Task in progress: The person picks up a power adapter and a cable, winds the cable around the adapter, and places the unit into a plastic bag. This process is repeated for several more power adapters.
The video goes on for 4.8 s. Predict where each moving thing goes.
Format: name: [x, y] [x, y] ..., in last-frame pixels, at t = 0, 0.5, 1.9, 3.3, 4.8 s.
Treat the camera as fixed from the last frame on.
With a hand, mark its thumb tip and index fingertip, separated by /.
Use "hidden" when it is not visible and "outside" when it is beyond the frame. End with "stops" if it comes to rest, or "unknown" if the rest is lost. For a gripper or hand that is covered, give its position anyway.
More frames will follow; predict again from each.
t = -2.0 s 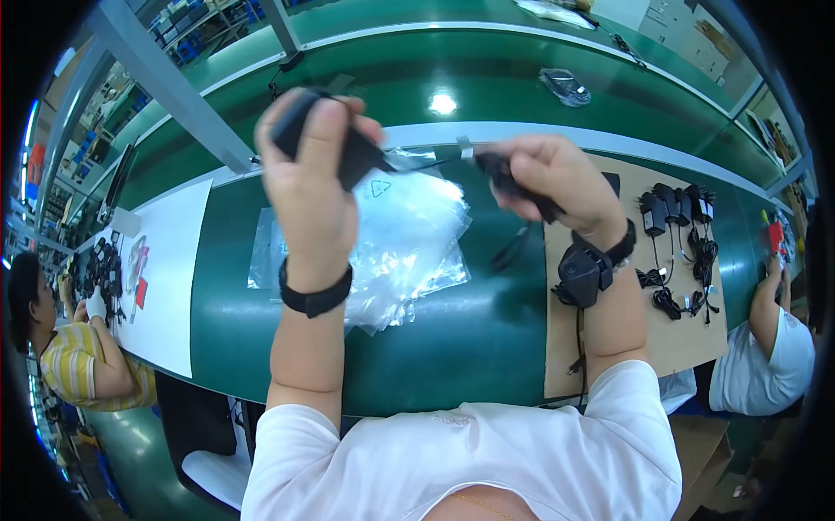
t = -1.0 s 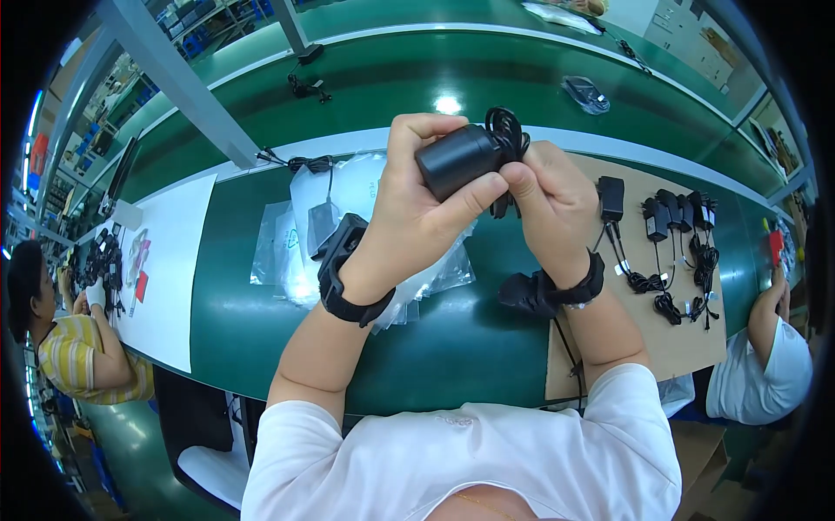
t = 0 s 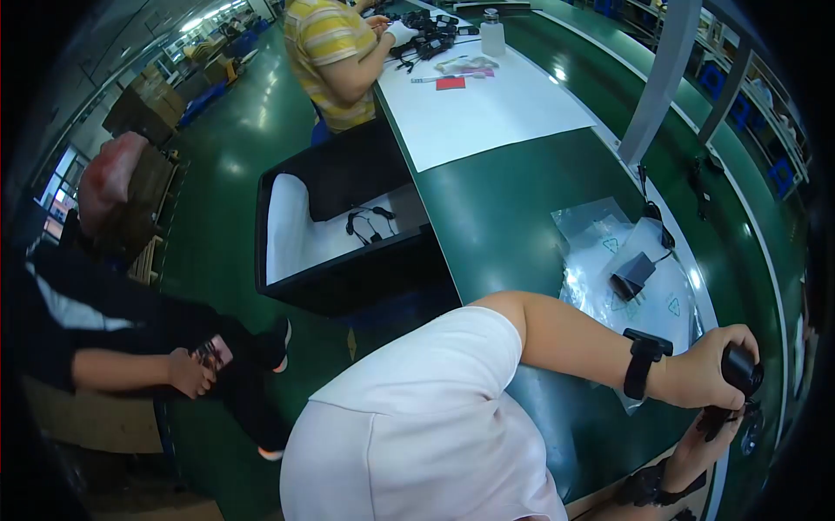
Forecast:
black power adapter with cable: [740, 369] [740, 366] hidden hidden [690, 416]
clear plastic bag: hidden hidden [662, 329] [706, 365] [720, 390]
left hand: [735, 405]/[752, 360] [734, 394]/[749, 350] [652, 326]/[643, 316] [684, 364]/[688, 363] [714, 411]/[710, 408]

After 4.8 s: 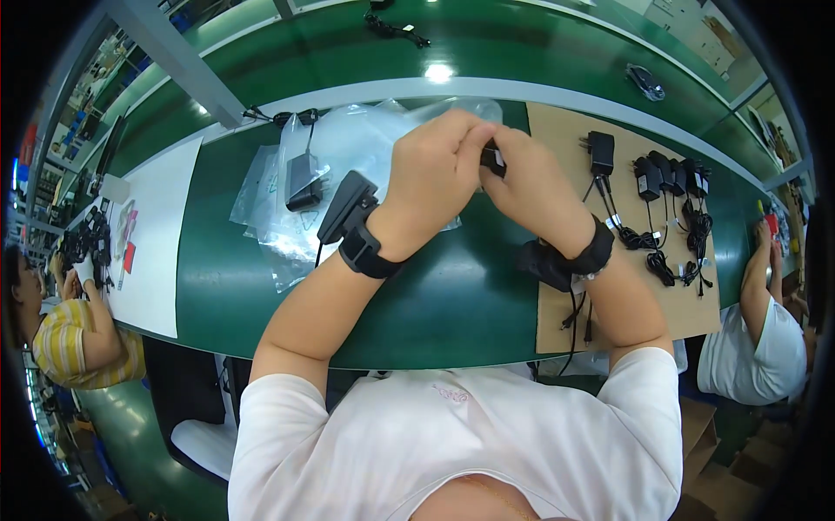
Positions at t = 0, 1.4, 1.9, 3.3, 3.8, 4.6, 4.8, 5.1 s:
black power adapter with cable: [492, 156] [500, 56] [464, 56] [386, 87] [378, 84] [400, 95] [432, 86] [431, 105]
clear plastic bag: [463, 115] [508, 43] [463, 53] [416, 82] [411, 69] [448, 72] [474, 70] [451, 89]
left hand: [487, 128]/[483, 133] [533, 167]/[533, 141] [418, 61]/[430, 109] [426, 101]/[422, 78] [419, 103]/[413, 78] [453, 122]/[441, 82] [454, 110]/[408, 69] [431, 100]/[419, 105]
right hand: [484, 169]/[487, 127] [507, 77]/[512, 51] [477, 80]/[484, 50] [454, 100]/[447, 87] [462, 85]/[442, 81] [476, 81]/[439, 81] [477, 85]/[464, 82] [453, 96]/[437, 89]

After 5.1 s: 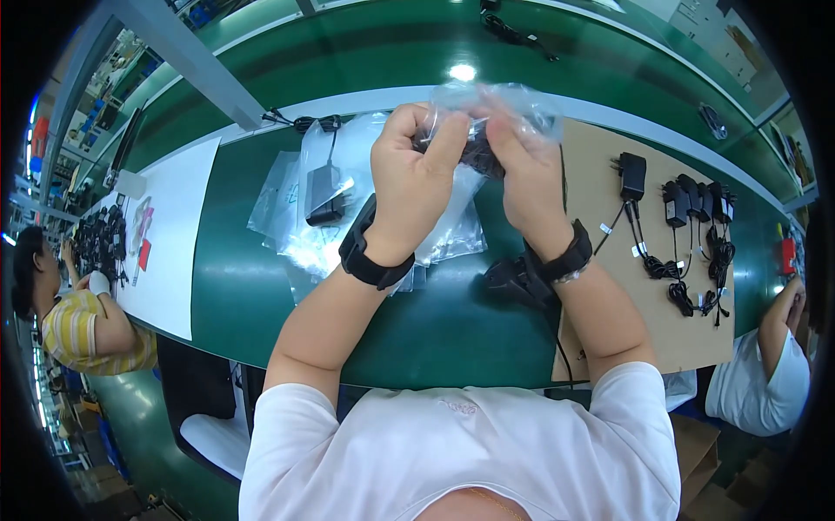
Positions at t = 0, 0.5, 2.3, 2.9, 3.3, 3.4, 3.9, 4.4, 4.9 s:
black power adapter with cable: [467, 141] [460, 159] [556, 57] stops
clear plastic bag: [489, 124] [474, 148] [558, 58] stops
black power adapter with cable: [631, 175] [631, 175] [648, 119] [632, 101] [488, 119] [455, 92] [292, 79] [476, 116] [504, 110]
right hand: [487, 120]/[469, 110] [497, 128]/[473, 116] [661, 112]/[649, 95] [671, 78]/[629, 45] [539, 126]/[547, 67] [519, 127]/[530, 62] [506, 132]/[501, 90] [549, 97]/[517, 70] [522, 140]/[508, 116]

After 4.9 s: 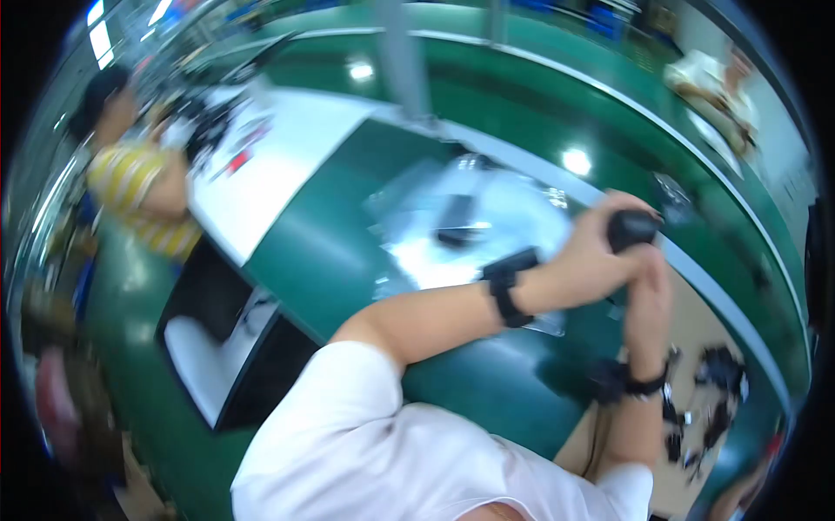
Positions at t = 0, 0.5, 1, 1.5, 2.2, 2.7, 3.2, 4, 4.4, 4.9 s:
black power adapter with cable: [631, 231] [654, 303] [600, 214] [643, 219] [731, 256] [730, 239] [724, 233] [681, 223] [547, 258] [519, 310]
clear plastic bag: hidden hidden hidden hidden [521, 253] [488, 248] [445, 260] [478, 276] [474, 306] [474, 333]
left hand: [650, 255]/[645, 212] [660, 299]/[678, 271] [633, 236]/[617, 187] [667, 249]/[655, 193] [512, 287]/[511, 255] [490, 229]/[480, 228] [439, 241]/[437, 233] [502, 229]/[478, 233] [479, 298]/[465, 299] [485, 312]/[474, 325]
right hand: [635, 261]/[630, 237] [651, 268]/[648, 238] [642, 253]/[620, 239] [657, 266]/[648, 227] [749, 252]/[732, 249] [735, 247]/[722, 246] [729, 243]/[714, 244] [698, 237]/[674, 237] [572, 263]/[560, 259] [526, 320]/[535, 274]

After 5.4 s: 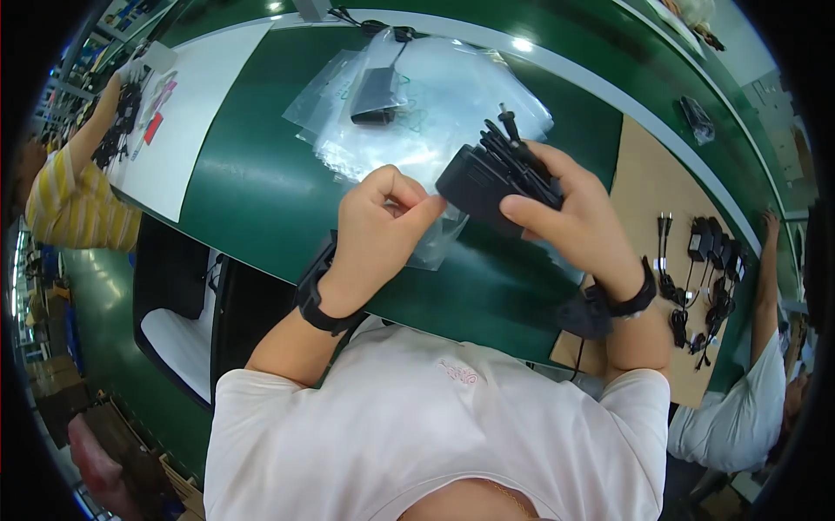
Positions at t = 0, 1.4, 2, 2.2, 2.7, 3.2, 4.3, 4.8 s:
black power adapter with cable: [485, 189] [666, 171] [657, 139] [689, 138] [660, 111] [596, 134] [636, 102] [585, 127]
clear plastic bag: [433, 234] [609, 225] [592, 224] [585, 169] [579, 177] [587, 107] [632, 40] [560, 48]
left hand: [437, 203]/[417, 207] [608, 201]/[609, 192] [591, 167]/[595, 156] [569, 105]/[563, 106] [590, 90]/[585, 86] [600, 80]/[595, 78] [616, 115]/[613, 108] [610, 103]/[613, 97]
right hand: [513, 200]/[513, 153] [694, 200]/[665, 170] [667, 170]/[659, 135] [697, 166]/[694, 135] [670, 145]/[670, 107] [591, 169]/[618, 118] [631, 127]/[656, 93] [588, 140]/[604, 99]

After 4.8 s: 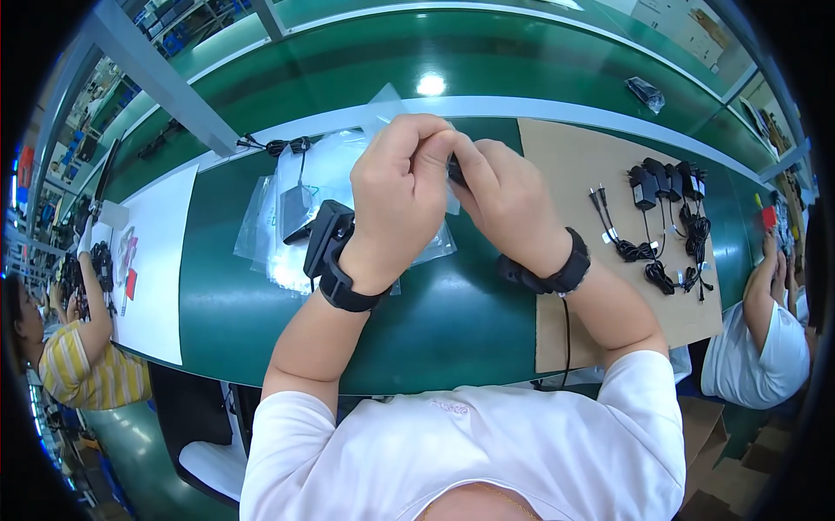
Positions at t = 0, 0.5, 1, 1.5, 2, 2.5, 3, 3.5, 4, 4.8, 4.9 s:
black power adapter with cable: [455, 169] [488, 144] [455, 137] [438, 109] [416, 137] [443, 101] [412, 120] [421, 111] [387, 144] [340, 118] [363, 119]
clear plastic bag: [398, 117] [472, 124] [449, 118] [458, 110] [451, 140] [470, 124] [454, 133] [441, 119] [410, 133] [374, 97] [393, 102]
left hand: [451, 145]/[450, 139] [475, 171]/[477, 168] [473, 183]/[473, 184] [494, 215]/[512, 212] [375, 82]/[366, 95] [454, 149]/[446, 136] [390, 91]/[382, 78] [439, 117]/[434, 102] [373, 137]/[384, 121] [334, 120]/[346, 101] [380, 127]/[381, 99]
right hand: [467, 176]/[456, 137] [486, 156]/[487, 140] [473, 146]/[462, 122] [439, 148]/[461, 100] [441, 149]/[433, 120] [458, 121]/[461, 103] [445, 139]/[441, 102] [440, 134]/[447, 89] [422, 141]/[425, 133] [438, 109]/[415, 73] [439, 143]/[429, 109]

